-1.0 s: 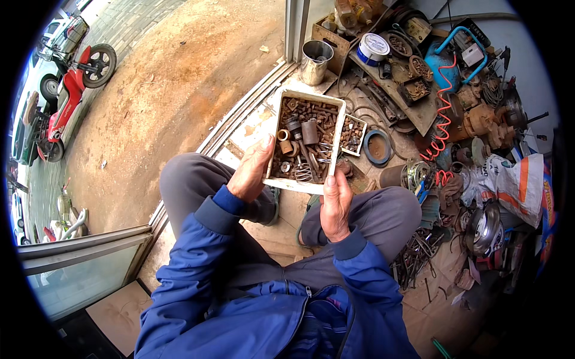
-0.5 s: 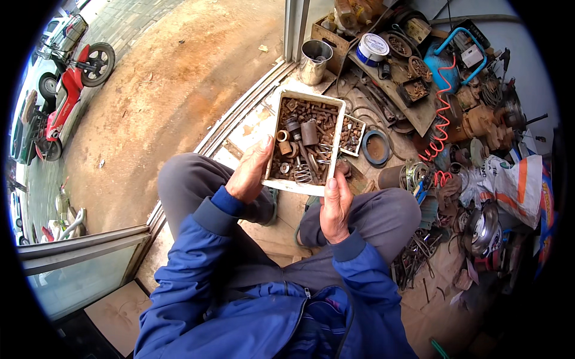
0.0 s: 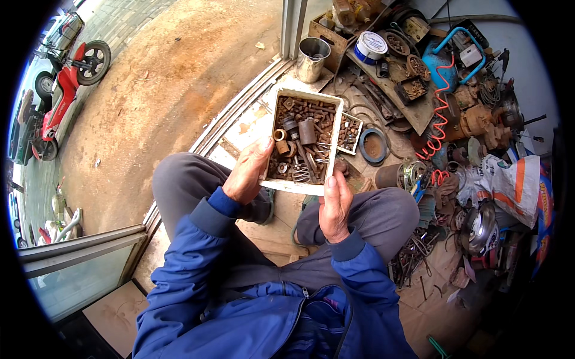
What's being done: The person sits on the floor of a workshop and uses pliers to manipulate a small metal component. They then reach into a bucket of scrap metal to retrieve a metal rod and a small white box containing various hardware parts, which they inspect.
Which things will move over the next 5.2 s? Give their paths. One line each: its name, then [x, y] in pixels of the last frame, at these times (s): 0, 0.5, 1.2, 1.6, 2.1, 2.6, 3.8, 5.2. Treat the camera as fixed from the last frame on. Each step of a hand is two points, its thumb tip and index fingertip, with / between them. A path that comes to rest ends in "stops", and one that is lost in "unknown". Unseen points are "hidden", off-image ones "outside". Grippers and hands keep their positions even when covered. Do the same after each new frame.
white plastic box of rusty hardware: [302, 142] [305, 143] [300, 140] [295, 143] [298, 136] [422, 118] [422, 111] [422, 111]
small rusty metal sleeve: hidden hidden hidden [357, 171] hidden hidden hidden [329, 118]
left hand: [269, 138]/[288, 136] [277, 143]/[292, 143] [270, 142]/[285, 145] [266, 145]/[278, 147] [270, 140]/[286, 139] [287, 75]/[291, 72] [323, 116]/[321, 97] [323, 129]/[323, 114]
right hand: [329, 177]/[322, 163] [328, 178]/[326, 169] [323, 173]/[324, 167] [362, 156]/[360, 151] [324, 174]/[313, 182] [437, 149]/[427, 158] [419, 81]/[383, 83] [334, 124]/[335, 106]

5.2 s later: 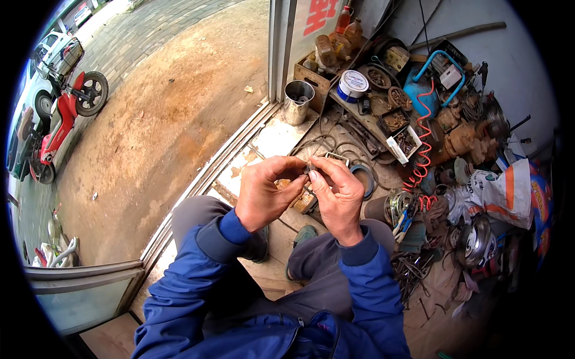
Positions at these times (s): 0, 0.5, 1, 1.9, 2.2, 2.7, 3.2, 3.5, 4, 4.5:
small rusty metal sleeve: [308, 169] [308, 169] [297, 171] [296, 168] [296, 167] [303, 171] [305, 173] [304, 173] [294, 177] [298, 176]
left hand: [304, 179]/[304, 165] [303, 177]/[303, 165] [290, 165]/[294, 163] [305, 180]/[305, 170] [291, 169]/[293, 166] [285, 168]/[286, 154] [297, 178]/[301, 171] [297, 182]/[299, 177] [289, 183]/[288, 180] [292, 181]/[290, 185]
right hand: [313, 174]/[313, 158] [311, 177]/[315, 163] [301, 180]/[307, 167] [319, 177]/[320, 161] [307, 173]/[301, 163] [305, 179]/[309, 166] [307, 181]/[312, 167] [304, 186]/[309, 166] [303, 182]/[300, 167] [303, 185]/[301, 169]

